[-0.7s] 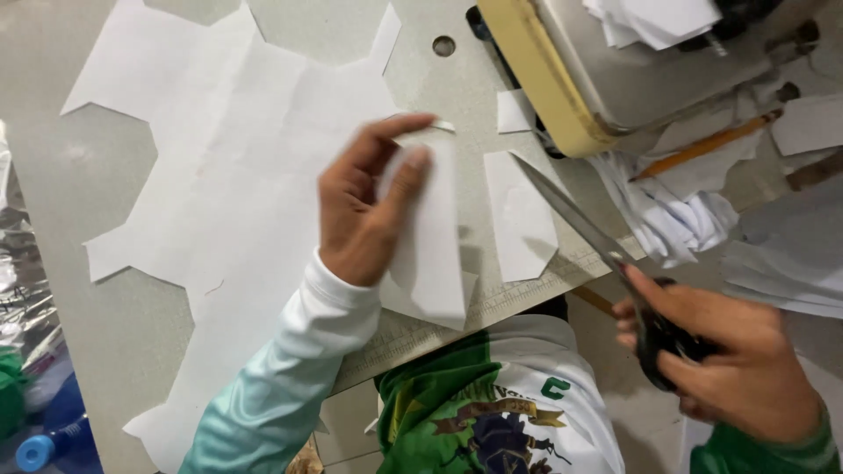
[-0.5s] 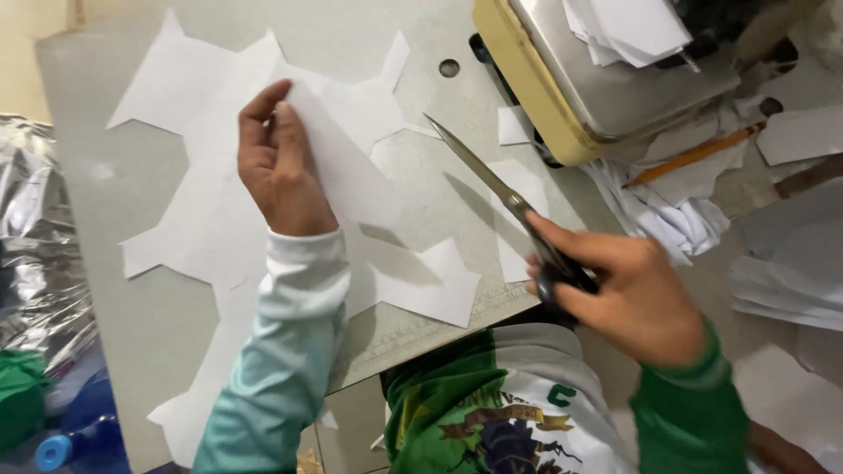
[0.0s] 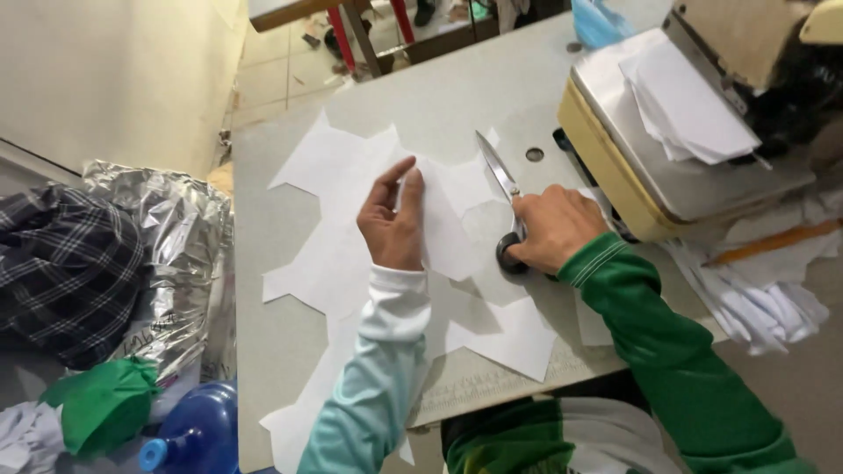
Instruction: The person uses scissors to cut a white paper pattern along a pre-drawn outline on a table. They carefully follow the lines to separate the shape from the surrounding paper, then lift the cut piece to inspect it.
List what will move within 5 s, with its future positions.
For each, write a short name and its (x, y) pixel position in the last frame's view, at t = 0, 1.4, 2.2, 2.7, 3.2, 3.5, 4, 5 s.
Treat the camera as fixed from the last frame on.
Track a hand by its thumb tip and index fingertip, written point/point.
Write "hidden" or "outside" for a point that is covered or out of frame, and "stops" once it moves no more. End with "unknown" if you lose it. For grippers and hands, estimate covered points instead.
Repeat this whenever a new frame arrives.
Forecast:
small white cut paper piece: (444, 226) (506, 252) (528, 256) (543, 299) (588, 284) (581, 279) (579, 274) (585, 268)
small white cut paper piece: (595, 316) (616, 300) (640, 324) (592, 284) (601, 281) (594, 277) (592, 271) (599, 264)
left hand: (413, 173)/(409, 161) (524, 241)/(520, 232) (522, 239)/(544, 233) (564, 315)/(566, 298) (551, 270)/(551, 246) (546, 262)/(541, 244) (520, 242)/(532, 225) (537, 256)/(548, 236)
right hand: (514, 247)/(531, 227) (603, 301)/(633, 263) (672, 306)/(690, 285) (581, 287)/(617, 249) (630, 270)/(653, 268) (603, 282)/(644, 266) (594, 280)/(617, 256) (613, 269)/(619, 254)

